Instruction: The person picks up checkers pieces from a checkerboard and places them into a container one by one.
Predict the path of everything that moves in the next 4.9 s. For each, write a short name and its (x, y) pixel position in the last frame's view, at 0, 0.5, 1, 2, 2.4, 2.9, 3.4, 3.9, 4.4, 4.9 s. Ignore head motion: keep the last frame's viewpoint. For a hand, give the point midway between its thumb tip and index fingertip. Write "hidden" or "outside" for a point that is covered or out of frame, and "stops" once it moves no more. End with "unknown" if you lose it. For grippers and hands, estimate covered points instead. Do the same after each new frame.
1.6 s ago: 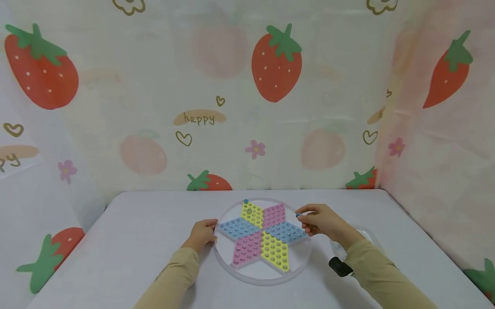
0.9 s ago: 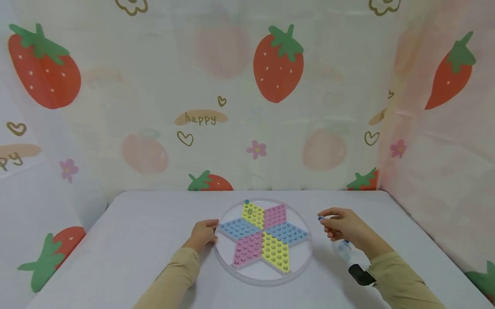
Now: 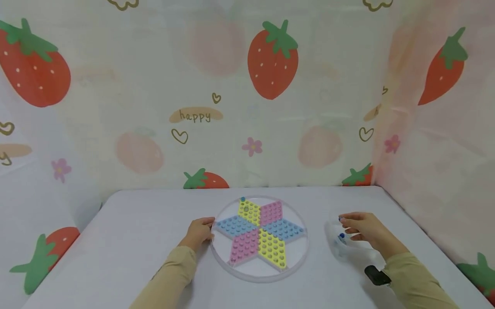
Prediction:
blue glass marble: (340, 220) hidden hidden (338, 233) stops
right hand: (331, 215) (331, 221) (329, 223) (322, 198) (305, 190) (290, 189) (278, 191) (266, 194) (253, 193) (243, 203)

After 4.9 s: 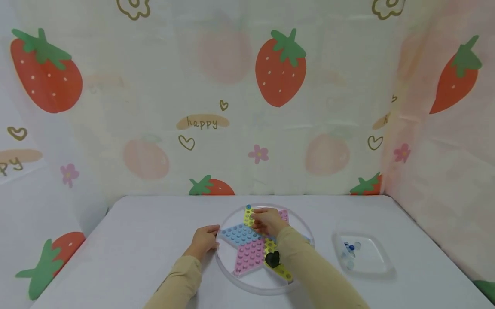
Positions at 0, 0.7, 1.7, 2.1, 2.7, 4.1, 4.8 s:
clear glass marble: (251, 217) (251, 218) (257, 216) (262, 215) (272, 218) (296, 221) (319, 224)
right hand: (249, 210) (248, 213) (252, 212) (258, 211) (268, 214) (288, 216) (309, 218)

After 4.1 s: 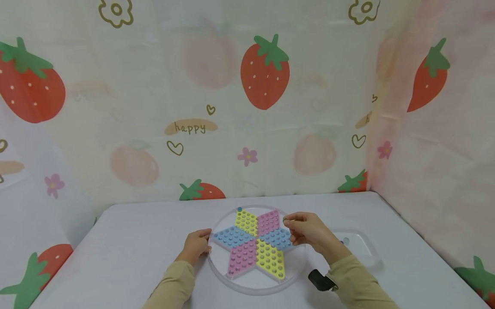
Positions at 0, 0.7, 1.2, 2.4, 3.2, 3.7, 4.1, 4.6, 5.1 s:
clear glass marble: (285, 221) (308, 222) (323, 223) (349, 225) (355, 226) (352, 226) (349, 227) (348, 230) (347, 233)
right hand: (278, 216) (298, 217) (313, 217) (335, 221) stops

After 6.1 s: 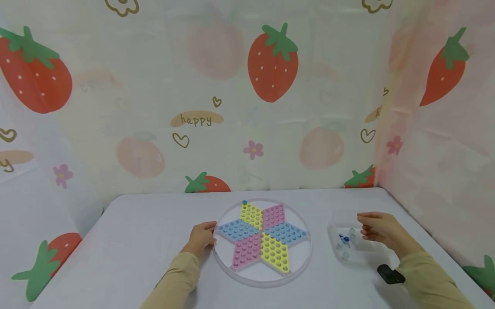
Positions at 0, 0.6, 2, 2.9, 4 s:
right hand: (345, 214) (333, 202) (281, 200) (261, 197) (249, 198)

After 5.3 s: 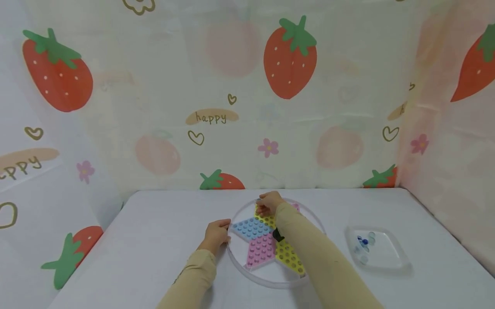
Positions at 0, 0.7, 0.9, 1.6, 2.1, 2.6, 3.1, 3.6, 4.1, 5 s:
teal glass marble: (258, 202) (259, 200) (258, 200) (259, 202) (264, 199) (266, 198) (273, 198) (279, 202) (286, 208) (296, 216)
right hand: (254, 197) (254, 198) (254, 198) (255, 198) (260, 198) (262, 195) (268, 194) (273, 199) (281, 205) (290, 211)

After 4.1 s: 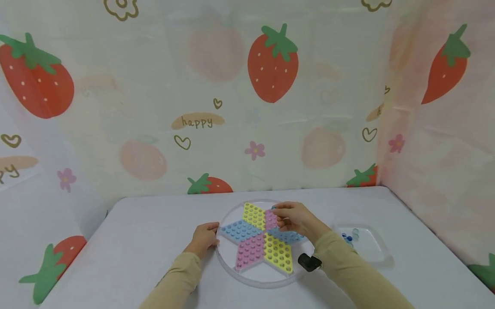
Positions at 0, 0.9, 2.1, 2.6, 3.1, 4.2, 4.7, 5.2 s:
teal glass marble: (273, 209) (283, 215) (307, 221) (322, 221) (334, 222) (362, 224) (367, 224) (368, 225)
right hand: (268, 206) (277, 211) (300, 216) (312, 216) (324, 217) (348, 219) (352, 220) (355, 221)

